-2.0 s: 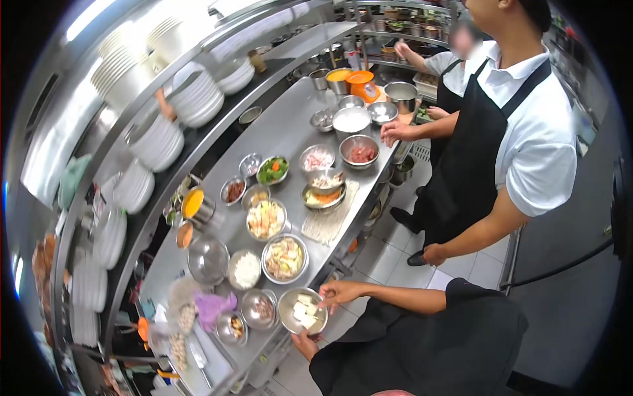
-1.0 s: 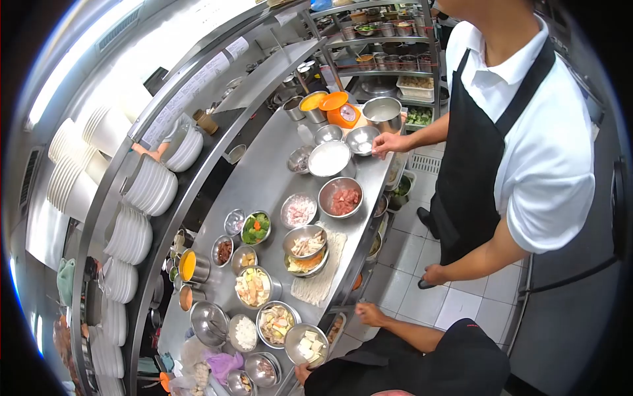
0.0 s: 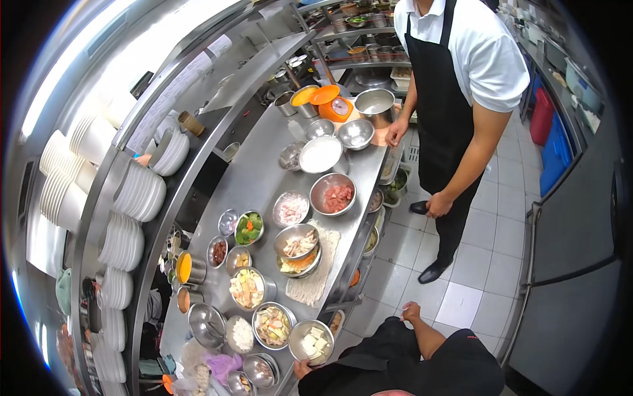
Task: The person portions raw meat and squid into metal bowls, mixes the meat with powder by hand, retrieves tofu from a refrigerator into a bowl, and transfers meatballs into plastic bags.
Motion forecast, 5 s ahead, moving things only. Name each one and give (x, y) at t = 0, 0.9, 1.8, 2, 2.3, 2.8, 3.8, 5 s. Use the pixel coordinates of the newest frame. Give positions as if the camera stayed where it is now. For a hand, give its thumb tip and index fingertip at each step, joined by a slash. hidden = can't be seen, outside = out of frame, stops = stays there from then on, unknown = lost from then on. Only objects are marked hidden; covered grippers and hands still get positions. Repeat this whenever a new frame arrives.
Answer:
steel bowl of white tofu: (311, 342) (313, 338) (325, 342) (330, 343) (320, 348) (318, 333) (337, 311) (256, 379)
left hand: (308, 358)/(304, 353) (308, 354)/(306, 348) (314, 354)/(311, 346) (316, 355)/(315, 347) (308, 358)/(307, 350) (322, 345)/(318, 341) (337, 331)/(332, 328) (258, 391)/(258, 388)
right hand: (400, 311)/(403, 306) (403, 305)/(403, 304) (382, 306)/(385, 304) (348, 281)/(346, 281) (283, 181)/(277, 181) (236, 53)/(231, 56) (295, 215)/(288, 216) (303, 193)/(304, 190)

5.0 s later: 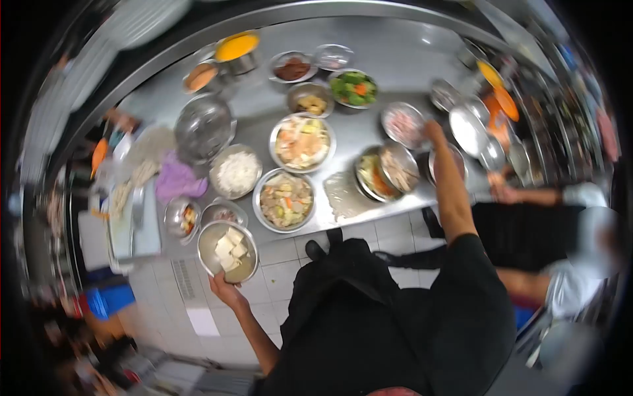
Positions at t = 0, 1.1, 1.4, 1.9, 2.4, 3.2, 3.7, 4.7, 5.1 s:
steel bowl of white tofu: (228, 251) (162, 256) (148, 258) (163, 215) (202, 182) (154, 212) (153, 229) (163, 193) (282, 195)
shallow steel bowl of pale pink meat: (404, 125) (171, 103) (153, 124) (141, 116) stops
steel bowl of red meat: (447, 165) (447, 165) (447, 165) (447, 165) (447, 165) (451, 172) (269, 98) (176, 93) (159, 93)
left hand: (221, 269)/(220, 263) (146, 264)/(148, 260) (138, 264)/(139, 261) (135, 243)/(136, 237) (169, 207)/(173, 206) (153, 229)/(155, 226) (144, 244)/(145, 241) (144, 203)/(148, 199) (248, 189)/(254, 181)
right hand: (422, 127)/(424, 126) (167, 99)/(168, 97) (149, 118)/(152, 116) (215, 105)/(221, 94) (389, 190)/(390, 182) (453, 183)/(451, 181) (272, 101)/(272, 88) (175, 171)/(179, 165) (297, 203)/(302, 200)

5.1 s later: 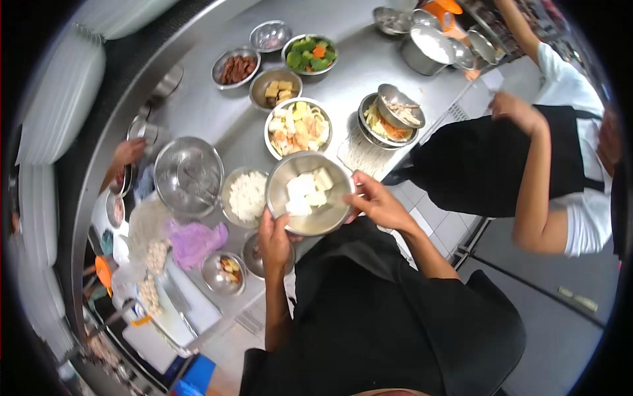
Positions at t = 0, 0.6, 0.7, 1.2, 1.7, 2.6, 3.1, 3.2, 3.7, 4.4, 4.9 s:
steel bowl of white tofu: (310, 193) (194, 200) (143, 209) (121, 210) (124, 203) (122, 212) stops
clear plastic jug of red sauce: (106, 286) (106, 286) (106, 286) (106, 286) (106, 286) (106, 286) (106, 286) (106, 286) (108, 268) (102, 255) (101, 289)
round orange lid: (104, 272) (104, 272) (104, 272) (104, 272) (104, 272) (104, 272) (104, 272) (104, 272) (102, 259) (99, 248) (92, 271)
left hand: (284, 210)/(283, 198) (190, 236)/(198, 233) (147, 237)/(154, 233) (120, 220)/(123, 215) (124, 226)/(126, 227) (116, 256)/(113, 254) (97, 289)/(99, 292) (101, 283)/(103, 284) (99, 275)/(100, 273) (105, 281)/(107, 272) (103, 293)/(101, 271)
right hand: (347, 194)/(348, 189) (383, 167)/(382, 165) (386, 164)/(386, 163) (351, 186)/(354, 185) (296, 221)/(301, 215) (252, 278)/(254, 272) (184, 282)/(181, 276) (140, 282)/(133, 275) (92, 253)/(98, 246) (90, 223)/(96, 218) (88, 248)/(93, 240)

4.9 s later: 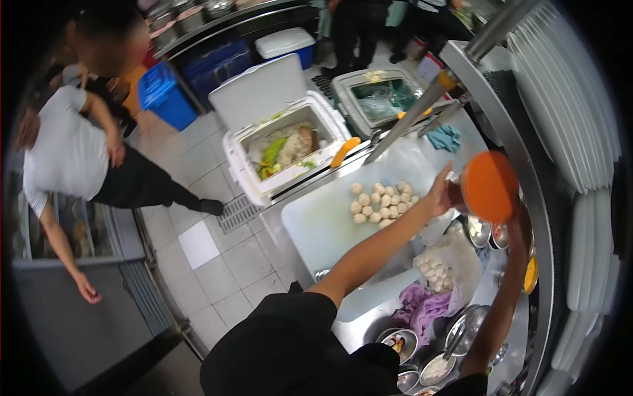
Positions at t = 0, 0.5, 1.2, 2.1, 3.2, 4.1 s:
clear plastic jug of red sauce: (473, 191) (385, 353) (364, 368) (351, 341) (335, 327) (491, 369)
round orange lid: (491, 187) (406, 360) outside (363, 372) (404, 286) (424, 317)
left hand: (450, 158)/(470, 180) (362, 330)/(390, 327) (352, 348)/(380, 338) (337, 328)/(371, 329) (334, 309)/(356, 317) (462, 338)/(463, 331)
right hand: (510, 210)/(502, 206) (422, 367)/(436, 342) outside/(414, 377) (344, 391)/(384, 355) (440, 306)/(431, 287) (495, 388)/(494, 385)

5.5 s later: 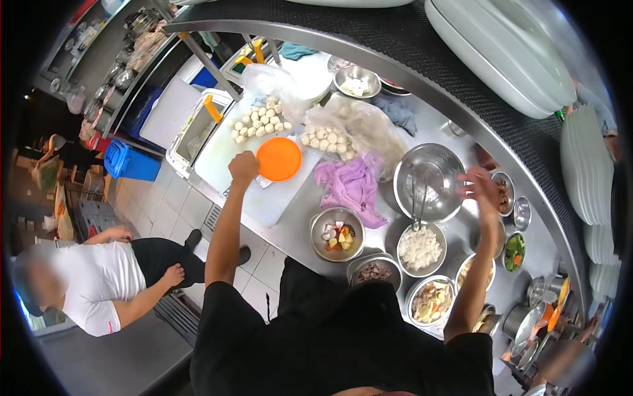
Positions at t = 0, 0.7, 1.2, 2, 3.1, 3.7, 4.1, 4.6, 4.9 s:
round orange lid: (278, 158) (290, 51) (275, 71) (280, 68) stops
left hand: (255, 156)/(250, 159) (267, 51)/(266, 53) (262, 68)/(257, 69) (265, 253)/(265, 245) outside (390, 372)/(392, 363) (349, 354)/(348, 345) (357, 335)/(356, 327) (363, 323)/(362, 317)
right hand: (473, 172)/(468, 167) (250, 138)/(257, 124) (340, 167)/(353, 159) (327, 277)/(328, 261) outside/(395, 388) (404, 385)/(412, 378) (409, 376)/(415, 368) (468, 373)/(473, 367) (495, 358)/(499, 351)

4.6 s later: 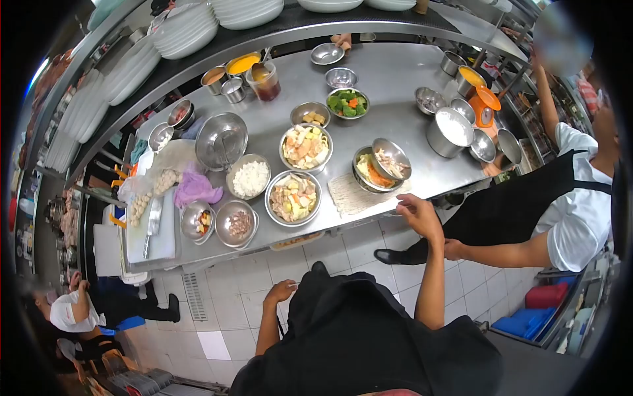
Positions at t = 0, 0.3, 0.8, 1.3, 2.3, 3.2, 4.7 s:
empty shallow steel bowl: (327, 53) (327, 53) (327, 53) (299, 71) (484, 143) (388, 218) hidden
bunch of pale meatballs: (139, 208) (139, 208) (139, 208) (139, 208) (139, 208) (139, 208) (134, 188)
left hand: (295, 284)/(294, 280) (289, 270)/(288, 267) (317, 287)/(316, 282) (337, 303)/(330, 298) (302, 260)/(302, 262) (220, 334)/(222, 332) (127, 186)/(121, 179)
right hand: (400, 207)/(399, 197) (395, 162)/(394, 154) (319, 89)/(320, 81) (307, 86)/(307, 82) (483, 142)/(488, 138) (185, 249)/(181, 243) (137, 184)/(143, 179)

